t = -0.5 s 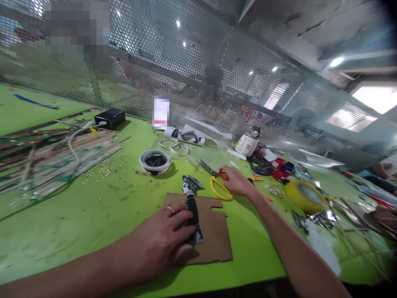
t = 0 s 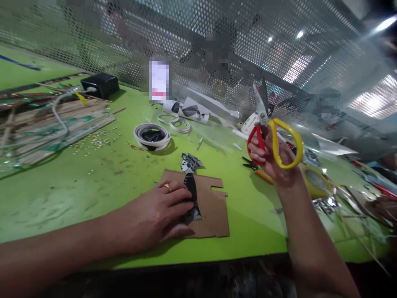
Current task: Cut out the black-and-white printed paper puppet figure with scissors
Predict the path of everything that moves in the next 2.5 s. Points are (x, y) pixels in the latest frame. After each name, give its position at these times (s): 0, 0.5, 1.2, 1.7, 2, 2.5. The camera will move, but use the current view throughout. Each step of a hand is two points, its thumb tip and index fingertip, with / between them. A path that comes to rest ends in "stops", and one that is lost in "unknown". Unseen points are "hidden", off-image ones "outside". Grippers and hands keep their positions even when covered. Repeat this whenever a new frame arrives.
scissors with red and yellow handles: (267, 126) (247, 146) (253, 146) (254, 153) (261, 155) (246, 161)
right hand: (264, 136)/(259, 138) (252, 135)/(229, 146) (252, 145)/(243, 145) (244, 153)/(232, 154) (248, 150)/(230, 160) (238, 159)/(224, 153)

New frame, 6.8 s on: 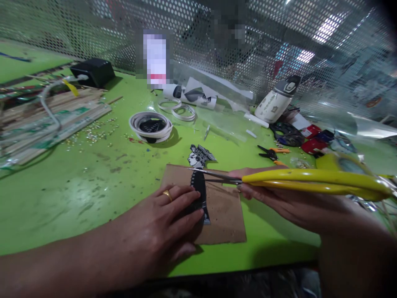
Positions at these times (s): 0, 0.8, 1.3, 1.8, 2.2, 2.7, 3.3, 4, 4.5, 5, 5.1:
scissors with red and yellow handles: (248, 180) (239, 171) (231, 163) (221, 158) (221, 158) (217, 156) (222, 160) stops
left hand: (198, 241)/(208, 221) (199, 240)/(206, 218) (195, 242)/(205, 216) (193, 252)/(204, 214) (193, 254)/(205, 217) (193, 252)/(204, 215) (194, 253)/(204, 216) (193, 251)/(203, 219) stops

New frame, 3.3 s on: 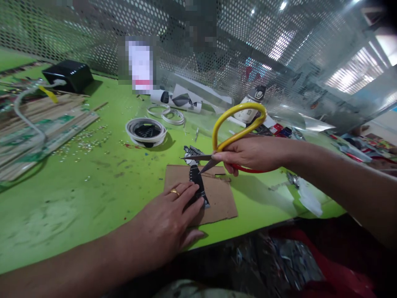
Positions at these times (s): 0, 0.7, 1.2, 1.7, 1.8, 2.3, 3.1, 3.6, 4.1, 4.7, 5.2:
right hand: (212, 159)/(233, 176) (213, 157)/(232, 175) (212, 156)/(232, 176) (212, 155)/(232, 176) (212, 156)/(232, 177) (214, 156)/(232, 178) (213, 159)/(225, 179) (213, 156)/(221, 172) (210, 160)/(218, 171) (210, 159)/(218, 174) (209, 162)/(220, 178)

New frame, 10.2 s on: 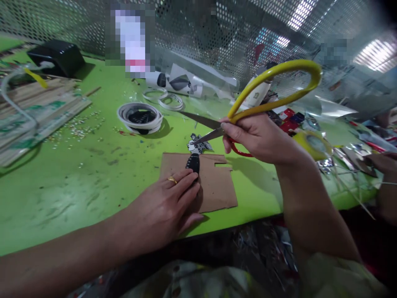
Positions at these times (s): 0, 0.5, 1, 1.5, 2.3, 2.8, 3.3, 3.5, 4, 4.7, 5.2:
scissors with red and yellow handles: (230, 126) (223, 139) (221, 142) (220, 142) (220, 143) (221, 143) (213, 142) (206, 143) (210, 141) (209, 143) (206, 145)
right hand: (222, 127)/(229, 150) (216, 141)/(225, 159) (215, 144)/(225, 163) (214, 145)/(225, 162) (214, 145)/(224, 162) (215, 146)/(225, 164) (209, 145)/(220, 162) (203, 145)/(216, 159) (206, 144)/(216, 157) (204, 144)/(214, 158) (202, 146)/(212, 159)

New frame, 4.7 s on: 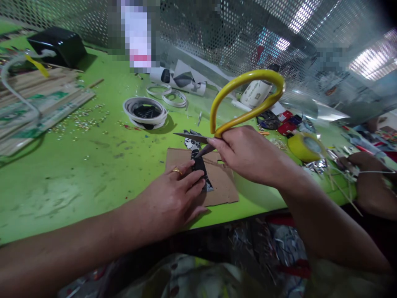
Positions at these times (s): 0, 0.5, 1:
right hand: (212, 140)/(220, 155) (210, 141)/(218, 155) (204, 140)/(208, 148)

